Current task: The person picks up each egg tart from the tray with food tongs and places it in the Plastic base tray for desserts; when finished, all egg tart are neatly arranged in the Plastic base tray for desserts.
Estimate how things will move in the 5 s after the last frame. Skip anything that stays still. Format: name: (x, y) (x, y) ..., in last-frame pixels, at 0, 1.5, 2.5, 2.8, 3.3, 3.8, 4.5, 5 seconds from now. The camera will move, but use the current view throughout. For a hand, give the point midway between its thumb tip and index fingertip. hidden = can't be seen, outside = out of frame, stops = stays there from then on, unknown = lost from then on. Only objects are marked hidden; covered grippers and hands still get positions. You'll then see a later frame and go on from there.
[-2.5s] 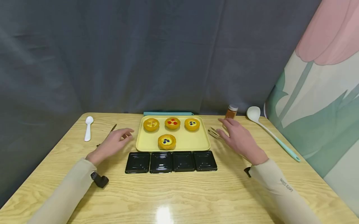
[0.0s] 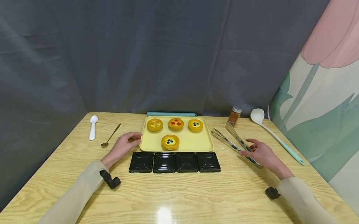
metal food tongs: (238, 146) (233, 137) (215, 132) (213, 132) (210, 130) (209, 130) (211, 130) (216, 137)
right hand: (247, 146) (242, 142) (227, 138) (224, 137) (222, 135) (220, 135) (223, 136) (230, 143)

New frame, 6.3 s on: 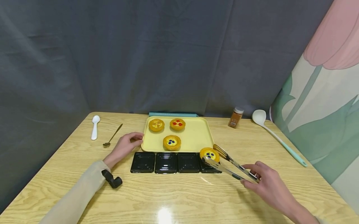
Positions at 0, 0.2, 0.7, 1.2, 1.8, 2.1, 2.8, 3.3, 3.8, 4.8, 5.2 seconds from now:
metal food tongs: (231, 166) (232, 167) (234, 165) (226, 157) (201, 150) (194, 148) (188, 145) (187, 146) (188, 145) (201, 153) (205, 160)
blueberry egg tart: (172, 142) (172, 142) (172, 142) (172, 142) (172, 142) (172, 142) (172, 142) (172, 143) (173, 142) (182, 145) (186, 152)
right hand: (245, 174) (245, 175) (247, 171) (238, 162) (217, 156) (210, 155) (203, 152) (201, 152) (202, 151) (217, 158) (221, 166)

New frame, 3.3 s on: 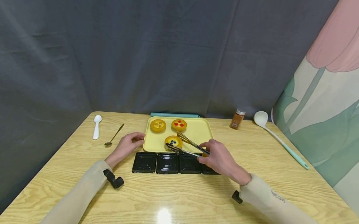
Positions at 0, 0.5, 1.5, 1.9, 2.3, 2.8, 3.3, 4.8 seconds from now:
metal food tongs: (189, 146) (189, 145) (203, 154) (207, 161) (209, 164) (209, 163) (208, 159) (197, 138)
blueberry egg tart: (173, 143) (174, 142) (184, 146) (188, 153) (190, 156) (189, 159) stops
right hand: (203, 153) (204, 152) (219, 160) (223, 167) (225, 170) (225, 170) (223, 164) (211, 144)

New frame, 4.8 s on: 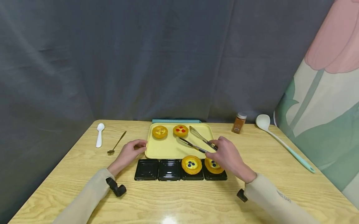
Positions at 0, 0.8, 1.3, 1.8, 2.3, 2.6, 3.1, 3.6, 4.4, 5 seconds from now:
metal food tongs: (199, 142) (196, 137) (193, 136) (193, 136) (193, 136) (194, 136) (195, 138) (195, 142) (194, 155) (191, 167)
egg tart with red berries: (181, 131) (181, 131) (181, 131) (181, 131) (181, 131) (181, 132) (181, 133) (180, 135) (174, 148) (168, 159)
right hand: (213, 149) (209, 142) (205, 140) (205, 140) (206, 140) (207, 141) (208, 144) (209, 148) (208, 160) (205, 171)

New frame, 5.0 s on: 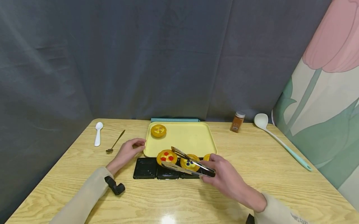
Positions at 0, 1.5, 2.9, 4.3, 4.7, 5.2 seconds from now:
metal food tongs: (190, 166) (187, 156) (173, 136) stops
right hand: (203, 170) (202, 160) (186, 140) (180, 138) (181, 138) (183, 141)

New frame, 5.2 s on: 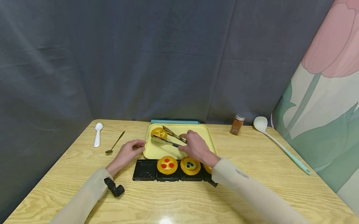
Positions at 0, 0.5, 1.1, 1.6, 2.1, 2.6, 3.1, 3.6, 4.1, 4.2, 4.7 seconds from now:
metal food tongs: (171, 139) (172, 145) (168, 156) (166, 162) (163, 166) (164, 167) (167, 163) (192, 151) (222, 147) (226, 146) (237, 145)
egg tart with yellow fruit: (159, 134) (158, 139) (151, 149) (146, 157) (144, 163) stops
right hand: (183, 143) (185, 149) (183, 159) (180, 164) (178, 168) (178, 169) (182, 165) (204, 156) (233, 152) (237, 151) (248, 150)

